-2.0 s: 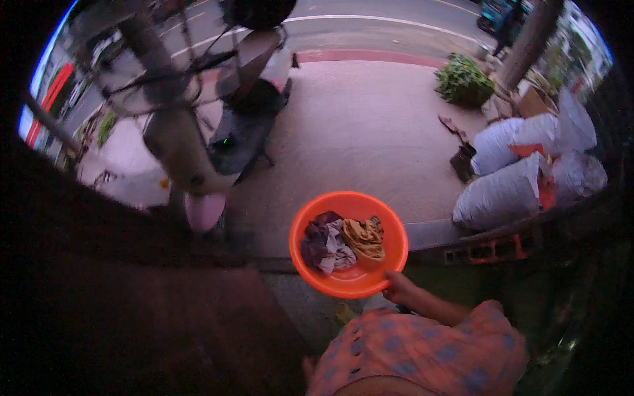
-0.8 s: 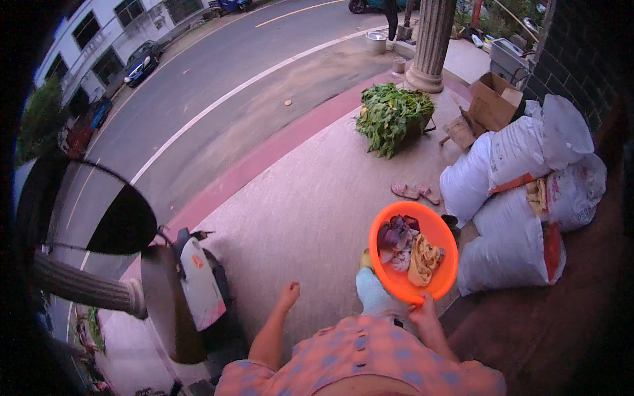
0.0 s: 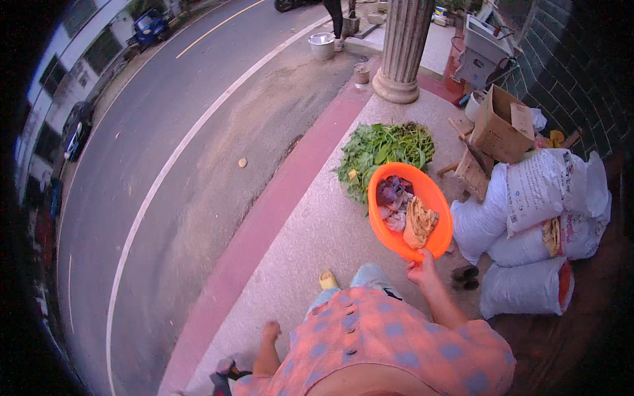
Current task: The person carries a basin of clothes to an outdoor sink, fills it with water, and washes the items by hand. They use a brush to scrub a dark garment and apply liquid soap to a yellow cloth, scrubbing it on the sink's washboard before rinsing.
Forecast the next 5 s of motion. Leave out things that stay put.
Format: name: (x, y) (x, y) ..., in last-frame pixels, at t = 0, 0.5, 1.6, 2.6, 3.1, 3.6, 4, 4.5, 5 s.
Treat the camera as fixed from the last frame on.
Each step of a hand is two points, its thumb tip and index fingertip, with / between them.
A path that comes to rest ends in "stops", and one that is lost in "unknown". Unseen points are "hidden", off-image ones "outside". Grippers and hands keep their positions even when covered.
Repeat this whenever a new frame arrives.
orange plastic basin: (410, 212) (398, 133) (426, 65) (462, 33) (441, 9) (438, 2) (442, 3) stops
bunch of yellow, purple and pale clothes: (406, 210) (394, 130) (426, 64) (462, 32) (441, 9) (438, 1) (442, 2) stops
left hand: (280, 328)/(279, 331) (266, 184)/(265, 186) (360, 55)/(362, 57) (450, 28)/(450, 32) (440, 12)/(439, 13) (435, 1)/(433, 3) (441, 0)/(440, 3) stops
right hand: (421, 250)/(417, 249) (395, 159)/(391, 160) (412, 70)/(410, 72) (475, 39)/(475, 43) (485, 32)/(485, 34) (484, 34)/(485, 34) (487, 43)/(487, 43) (486, 44)/(485, 45) (487, 48)/(485, 50)

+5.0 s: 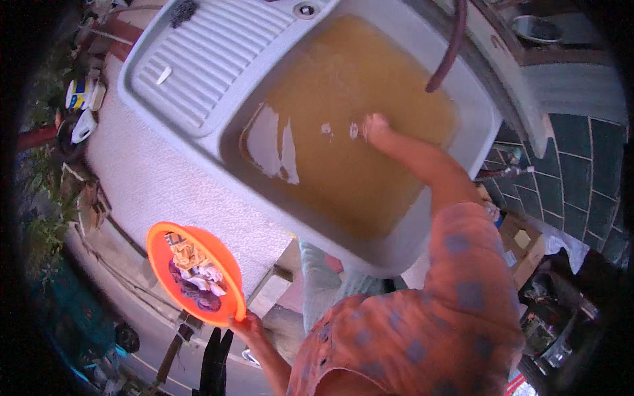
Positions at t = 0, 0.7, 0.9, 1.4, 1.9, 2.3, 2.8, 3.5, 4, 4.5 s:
orange plastic basin: (196, 274) (177, 263) (158, 251) (118, 184) (130, 132) (177, 78) (173, 54) (173, 45) (193, 50) (208, 34)
bunch of yellow, purple and pale clothes: (195, 272) (175, 260) (156, 247) (113, 177) (125, 122) (173, 68) (173, 49) (173, 40) (188, 45) (202, 28)
left hand: (228, 311)/(228, 297) (212, 308)/(212, 300) (193, 303)/(193, 292) (137, 253)/(140, 239) (126, 214)/(126, 192) (145, 165)/(147, 144) (136, 133)/(142, 122) (133, 119)/(150, 113) (134, 135)/(149, 130) (147, 89)/(166, 80)
right hand: (375, 133)/(367, 129) (365, 133)/(361, 128) (357, 131)/(354, 125) (350, 127)/(350, 127) (363, 126)/(362, 125) (369, 127)/(370, 119) (384, 170)/(398, 155) (399, 175)/(413, 159) (388, 183)/(402, 168) (373, 175)/(398, 165)

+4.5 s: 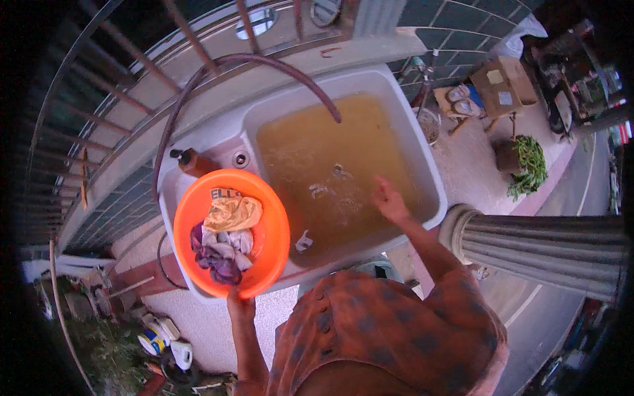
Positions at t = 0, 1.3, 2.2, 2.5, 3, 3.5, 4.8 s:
orange plastic basin: (232, 234) (330, 188) (337, 193) (340, 194) (340, 192) (330, 193) (330, 192)
bunch of yellow, purple and pale clothes: (226, 235) (322, 186) (328, 191) (331, 191) (332, 190) (322, 190) (321, 191)
left hand: (237, 283)/(239, 272) (326, 250)/(325, 240) (329, 251)/(328, 242) (331, 249)/(331, 243) (330, 247)/(330, 240) (322, 248)/(323, 240) (323, 251)/(323, 242)
right hand: (374, 195)/(377, 176) (433, 86)/(429, 74) (437, 89)/(438, 69) (439, 87)/(438, 67) (446, 88)/(446, 71) (441, 88)/(439, 71) (441, 86)/(438, 81)

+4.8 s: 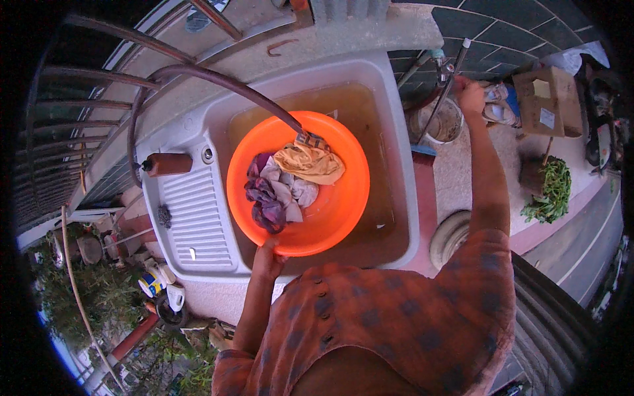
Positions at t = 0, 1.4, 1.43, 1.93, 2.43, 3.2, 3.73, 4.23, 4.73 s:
orange plastic basin: (298, 183) (305, 184) (305, 184) (318, 174) (323, 172) (321, 164) (328, 172) (328, 172) (322, 180)
bunch of yellow, purple and pale clothes: (289, 181) (297, 180) (296, 180) (309, 171) (316, 173) (329, 171) (316, 160) (329, 164) (315, 169)
left hand: (277, 240)/(281, 230) (282, 240)/(286, 231) (283, 240)/(287, 231) (293, 227)/(298, 222) (283, 210)/(270, 198) (337, 157)/(343, 150) (341, 163)/(333, 137) (335, 146)/(326, 136) (334, 143)/(325, 135)
right hand: (459, 84)/(458, 78) (460, 98)/(478, 81) (455, 107)/(473, 89) (368, 206)/(363, 200) (364, 207)/(361, 196) (358, 215)/(363, 203) (366, 219)/(373, 206) (366, 219)/(373, 206) (363, 223)/(366, 210)

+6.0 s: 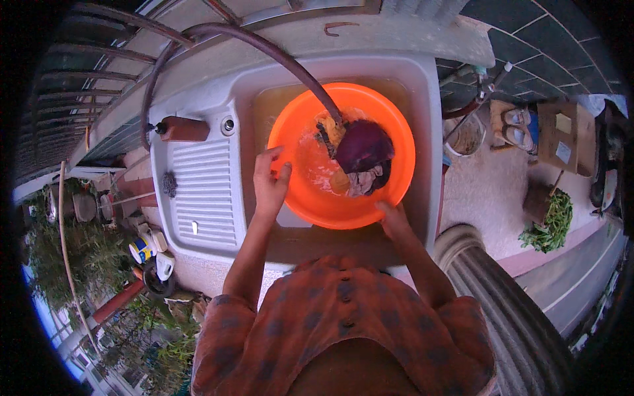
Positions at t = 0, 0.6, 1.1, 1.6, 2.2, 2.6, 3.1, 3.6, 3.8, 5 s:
orange plastic basin: (341, 155) (348, 167) (368, 172) (394, 164) (356, 217) (298, 221) (259, 206) (231, 193) stops
bunch of yellow, purple and pale clothes: (357, 153) (363, 164) (377, 172) (396, 168) (356, 219) (300, 221) (262, 206) (227, 187) stops
dark rubber hose: (198, 30) (198, 30) (198, 30) (198, 30) (198, 30) (198, 30) (198, 30) (198, 30) (198, 30) (213, 190)
left hand: (289, 166)/(281, 151) (320, 201)/(319, 192) (352, 198)/(354, 191) (379, 181)/(382, 180) (349, 221)/(342, 201) (297, 227)/(286, 203) (269, 241)/(268, 227) (240, 264)/(241, 261) (234, 259)/(235, 256) (206, 240)/(209, 239)
right hand: (377, 203)/(378, 191) (393, 204)/(393, 189) (418, 197)/(412, 189) (443, 185)/(434, 179) (424, 234)/(418, 226) (376, 241)/(371, 230) (334, 208)/(332, 203) (232, 264)/(233, 254) (213, 252)/(213, 244) (203, 196)/(208, 193)

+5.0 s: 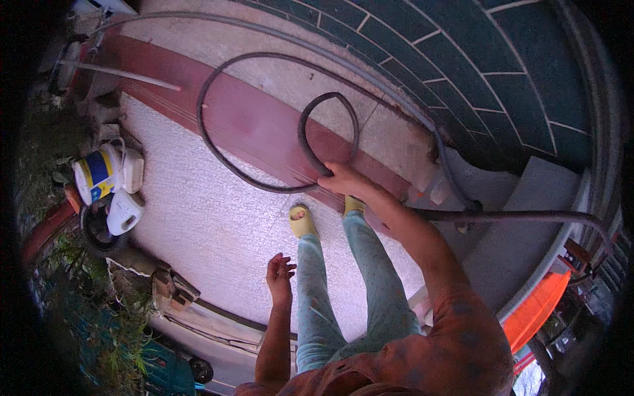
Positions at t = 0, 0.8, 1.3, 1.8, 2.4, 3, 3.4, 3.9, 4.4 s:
dark rubber hose: (327, 172) outside (145, 330) (146, 182) (264, 145) (312, 117) stops
left hand: (282, 264)/(280, 257) (146, 96)/(181, 111) (232, 38)/(234, 53) (117, 109)/(125, 99) (221, 148)/(216, 142) (211, 191)/(212, 184) (206, 147)/(211, 139) (314, 187)/(323, 174) (417, 322)/(422, 311)
right hand: (318, 183)/(322, 177) (250, 380)/(229, 360) (235, 393)/(202, 365) (304, 225)/(298, 218) (353, 190)/(354, 187) (346, 191)/(346, 178) (296, 261)/(307, 251) (300, 312)/(306, 307) (380, 329)/(384, 324)

